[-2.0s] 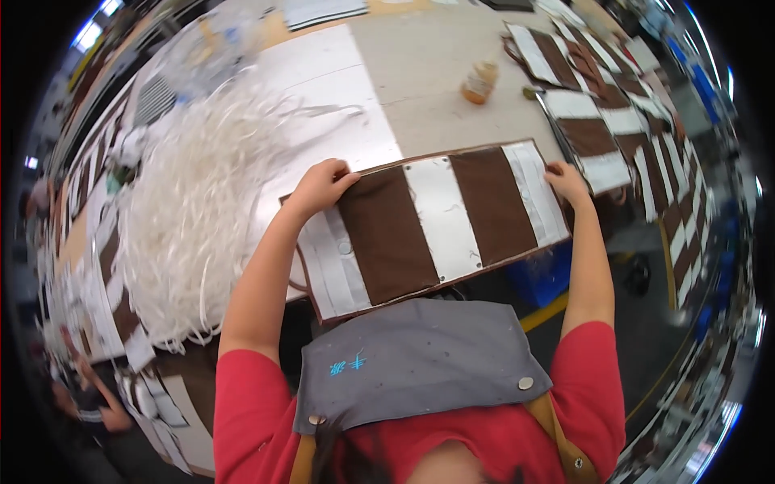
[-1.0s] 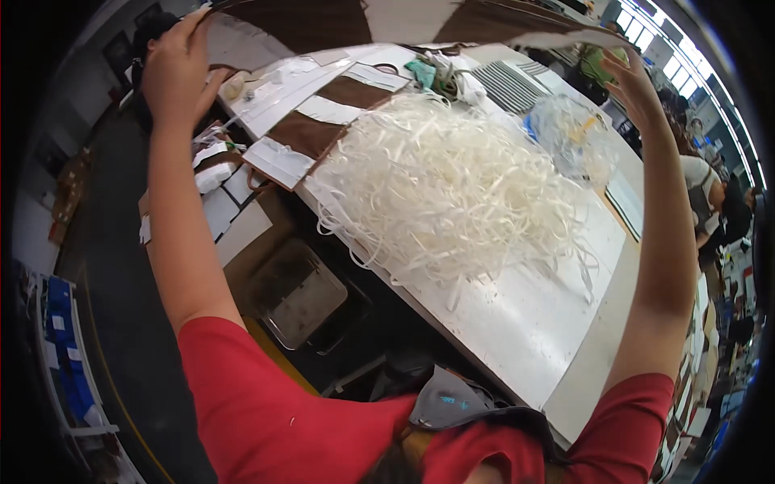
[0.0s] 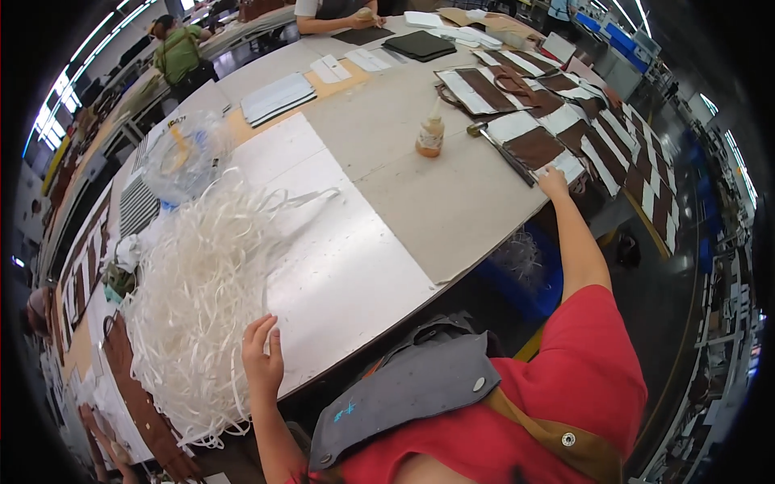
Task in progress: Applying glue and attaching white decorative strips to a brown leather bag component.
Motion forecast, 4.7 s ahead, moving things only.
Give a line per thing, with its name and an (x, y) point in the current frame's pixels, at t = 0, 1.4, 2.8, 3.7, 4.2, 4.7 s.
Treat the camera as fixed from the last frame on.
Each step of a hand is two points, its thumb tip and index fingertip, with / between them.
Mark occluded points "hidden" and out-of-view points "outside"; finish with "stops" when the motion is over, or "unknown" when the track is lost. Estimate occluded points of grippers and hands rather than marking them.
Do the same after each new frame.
brown and white bag panel with handles: (533, 145) (507, 183) (419, 275) stops
long thin white strip: hidden hidden hidden (238, 102) (439, 36) (397, 156)
left hand: (268, 331)/(267, 319) (390, 260)/(414, 264) (206, 274)/(193, 258) (201, 280)/(184, 278) (196, 273)/(194, 272) (215, 273)/(219, 271)
right hand: (539, 175)/(544, 168) (667, 97)/(651, 102) (253, 211)/(254, 211) (300, 31)/(296, 36) (421, 17)/(417, 16) (229, 217)/(239, 219)

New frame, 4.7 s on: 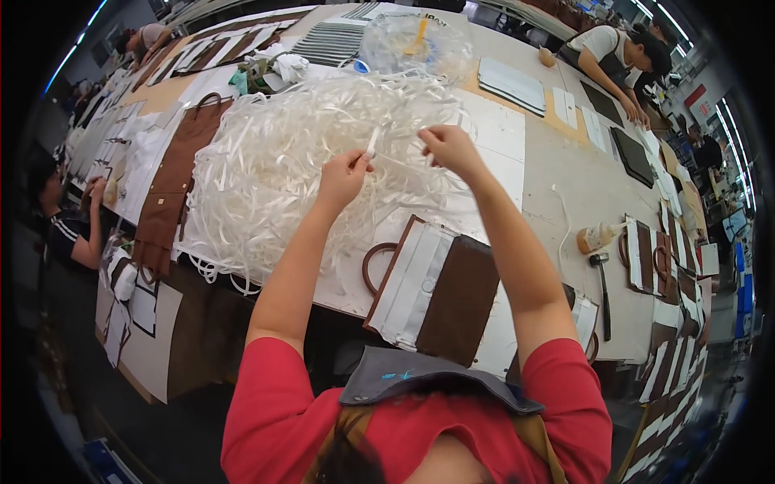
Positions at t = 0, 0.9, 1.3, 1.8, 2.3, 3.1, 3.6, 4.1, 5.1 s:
long thin white strip: (394, 157) (649, 215) (478, 268) (514, 293) (511, 287) (507, 278) (505, 276) (490, 254) (493, 261)
left hand: (368, 156)/(370, 158) (331, 121)/(323, 119) (480, 255)/(500, 252) (417, 236)/(437, 245) (432, 265)/(436, 248) (422, 272)/(430, 251) (421, 269)/(428, 253) (416, 266)/(429, 246) (435, 275)/(450, 252)
right hand: (424, 133)/(426, 141) (690, 173)/(687, 177) (500, 295)/(495, 290) (617, 354)/(614, 355) (676, 310)/(671, 308) (440, 237)/(443, 244) (441, 236)/(443, 244) (468, 250)/(471, 255) (486, 259)/(489, 262)

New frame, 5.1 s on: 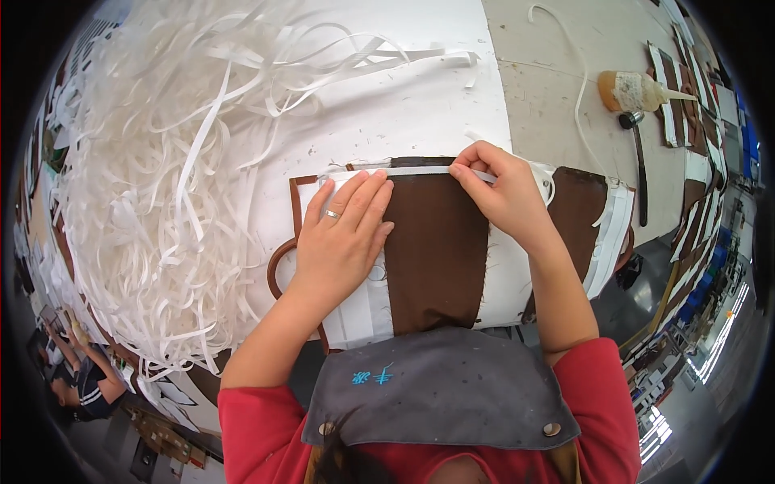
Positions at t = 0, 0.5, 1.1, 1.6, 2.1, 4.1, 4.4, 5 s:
long thin white strip: (466, 171) (461, 174) (486, 171) (477, 168) (484, 168) (493, 166) stops
left hand: (381, 225)/(389, 184) (397, 222)/(405, 178) (414, 222)/(426, 177) (476, 236)/(490, 191) (474, 223)/(488, 188) (497, 215)/(512, 177) (510, 214)/(528, 177) (529, 222)/(545, 188)
right hand: (453, 171)/(459, 171) (448, 169)/(456, 171) (508, 172)/(511, 174) (500, 169)/(508, 168) (543, 180)/(545, 180) (537, 176)/(540, 176) (569, 182)/(571, 183) (568, 181)/(571, 184)

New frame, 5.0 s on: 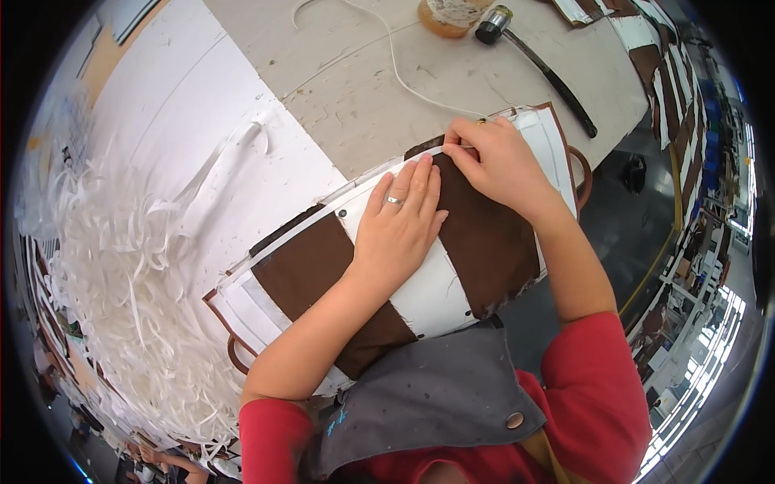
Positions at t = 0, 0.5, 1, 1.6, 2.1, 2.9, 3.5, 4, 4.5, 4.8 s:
long thin white strip: (392, 48) (392, 48) (392, 48) (392, 48) (379, 37) (427, 20) (427, 20) outside (392, 3) (392, 3)
left hand: (436, 213)/(431, 169) (443, 200)/(435, 153) (475, 196)/(466, 152) (468, 190)/(463, 153) (469, 191)/(470, 157) (467, 195)/(470, 160) (492, 194)/(491, 152) (493, 194)/(490, 150) (491, 186)/(492, 152) (492, 187)/(489, 150)
right hand: (453, 146)/(460, 148) (474, 130)/(480, 135) (481, 113)/(480, 102) (493, 146)/(493, 113) (486, 66)/(483, 43) (509, 130)/(508, 129) (498, 126)/(498, 121) (490, 42)/(463, 25) (505, 127)/(506, 124) (519, 126)/(524, 125)

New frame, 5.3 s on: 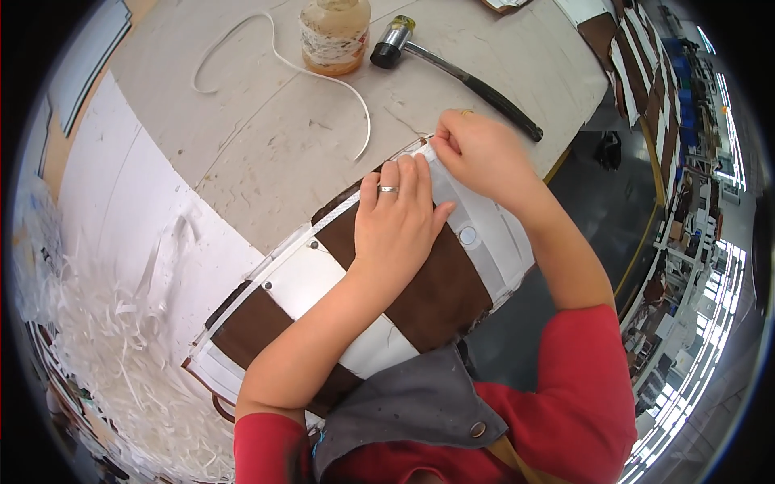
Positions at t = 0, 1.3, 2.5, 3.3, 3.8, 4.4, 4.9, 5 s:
long thin white strip: (285, 252) (295, 256) (306, 248) (303, 245) (294, 253) stops
left hand: (437, 207)/(416, 159) (423, 137)/(418, 129) (421, 140)/(420, 126) (417, 137)/(425, 129) (405, 151)/(417, 140) (404, 152)/(426, 132) (401, 160)/(433, 134) (399, 157)/(433, 128)
right hand: (435, 142)/(447, 139) (442, 120)/(445, 115) (467, 119)/(460, 108) (461, 148)/(445, 134) (464, 154)/(439, 137) (469, 152)/(449, 132) (470, 147)/(456, 121) (471, 146)/(455, 120)

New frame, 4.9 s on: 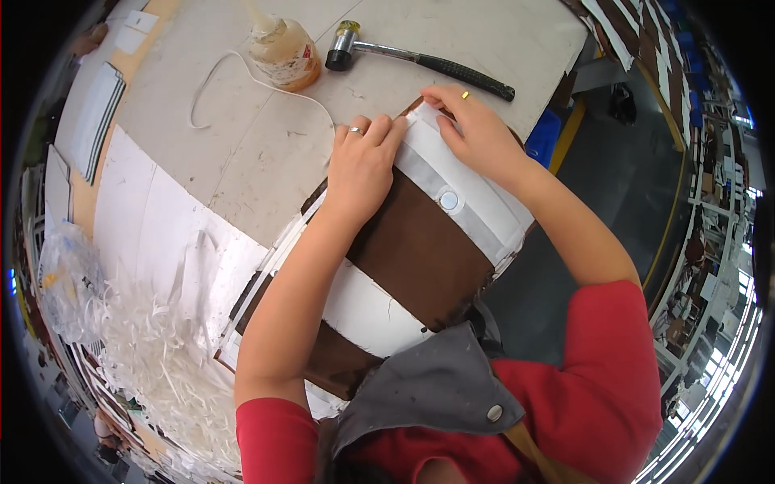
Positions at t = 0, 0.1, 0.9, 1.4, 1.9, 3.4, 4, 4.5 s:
long thin white strip: (287, 238) (287, 238) (287, 238) (287, 238) hidden (270, 246) stops
left hand: (381, 145)/(404, 115) (379, 143)/(403, 110) (381, 132)/(379, 126) (376, 135)/(381, 127) (375, 149)/(385, 135) (363, 154)/(359, 145) (356, 162)/(373, 142) (351, 181)/(362, 154)
right hand: (445, 119)/(423, 98) (445, 119)/(423, 97) (442, 132)/(404, 124) (439, 136)/(402, 126) (442, 133)/(406, 119) (415, 142)/(388, 126) (415, 133)/(392, 119) (404, 158)/(376, 143)

